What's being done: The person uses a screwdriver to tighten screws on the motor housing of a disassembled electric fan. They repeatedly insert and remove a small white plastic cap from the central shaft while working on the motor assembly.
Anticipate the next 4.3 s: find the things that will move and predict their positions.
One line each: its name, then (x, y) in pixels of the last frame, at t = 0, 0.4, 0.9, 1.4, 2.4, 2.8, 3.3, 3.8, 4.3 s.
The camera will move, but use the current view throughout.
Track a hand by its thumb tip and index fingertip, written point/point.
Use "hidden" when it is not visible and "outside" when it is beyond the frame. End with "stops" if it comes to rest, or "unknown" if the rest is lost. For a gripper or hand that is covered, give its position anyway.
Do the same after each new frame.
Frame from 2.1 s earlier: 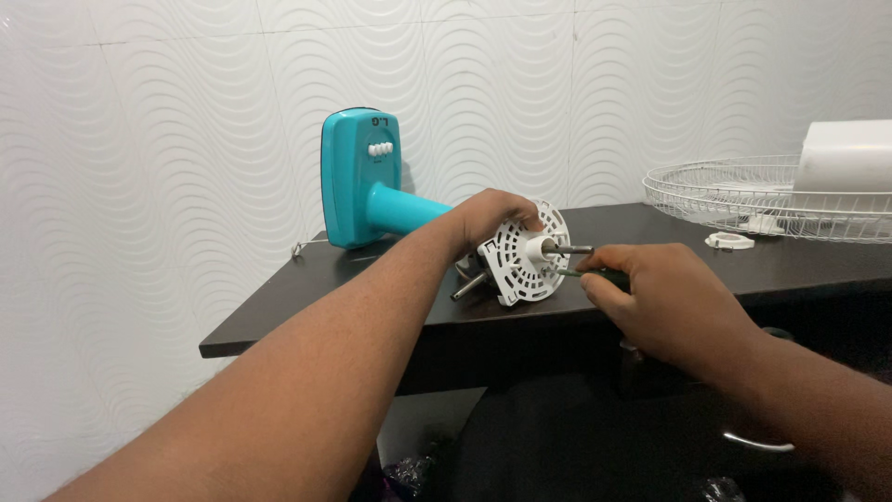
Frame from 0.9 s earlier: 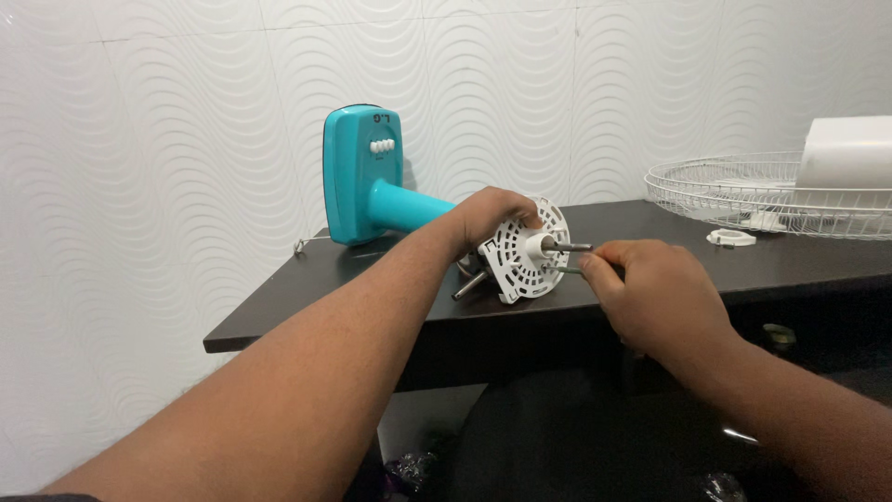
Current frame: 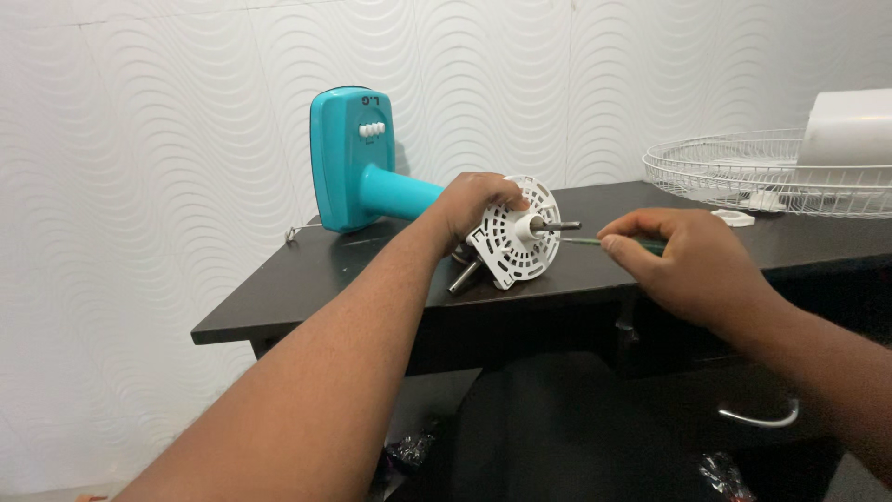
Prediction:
green-handled screwdriver: (620, 243) (595, 253) (581, 254) (571, 258) (620, 247) stops
left hand: (517, 199)/(521, 209) (519, 199)/(522, 206) (518, 199)/(522, 207) (520, 201)/(522, 210) (515, 234)/(471, 199) (487, 223)/(455, 248) (473, 209)/(457, 241) (467, 205)/(466, 239) (469, 203)/(468, 234)
right hand: (609, 246)/(612, 248) (583, 262)/(587, 254) (577, 259)/(576, 251) (585, 244)/(561, 259) (651, 203)/(672, 206) (747, 201)/(749, 219) (706, 220)/(713, 220) (706, 225)/(715, 226) (703, 212)/(720, 220)

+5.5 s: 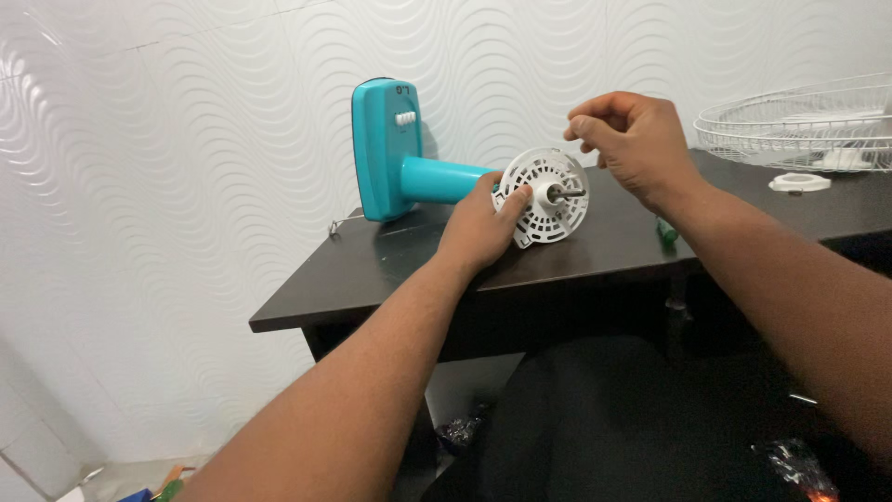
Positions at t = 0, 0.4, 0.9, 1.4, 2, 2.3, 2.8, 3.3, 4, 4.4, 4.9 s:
green-handled screwdriver: (666, 230) (666, 230) (666, 230) (666, 230) (666, 230) (666, 230) (666, 230) (666, 230) (617, 135) (604, 159) (612, 165)
left hand: (526, 189)/(502, 178) (521, 190)/(515, 172) (525, 189)/(520, 168) (527, 199)/(520, 174) (539, 202)/(530, 175) (537, 204)/(532, 176) (540, 198)/(533, 171) (541, 201)/(526, 176) (542, 206)/(498, 185) (540, 207)/(506, 182) (543, 212)/(505, 193)
right hand: (577, 129)/(574, 124) (544, 167)/(542, 160) (540, 176)/(539, 174) (539, 182)/(544, 180) (553, 189)/(559, 180) (551, 179)/(566, 184) (551, 180)/(566, 181) (628, 138)/(612, 144) (607, 141)/(618, 144) (589, 173)/(602, 166) (594, 171)/(608, 174)

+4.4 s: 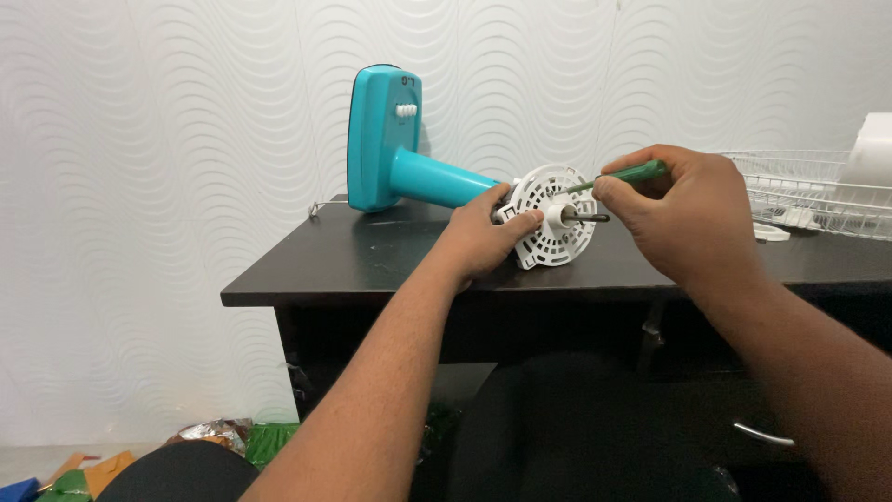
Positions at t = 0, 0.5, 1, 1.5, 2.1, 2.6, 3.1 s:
green-handled screwdriver: (616, 177) (623, 185) (618, 187) (625, 189) (622, 198) (624, 190) (621, 201)
left hand: (540, 217)/(507, 190) (542, 222)/(504, 200) (543, 224)/(503, 205) (553, 235)/(502, 198) (552, 232)/(515, 204) stops
right hand: (597, 189)/(608, 185) (602, 188)/(613, 193) (601, 183)/(610, 194) (619, 195)/(633, 190) (630, 192)/(649, 216) (626, 180)/(649, 209) (632, 194)/(660, 209)

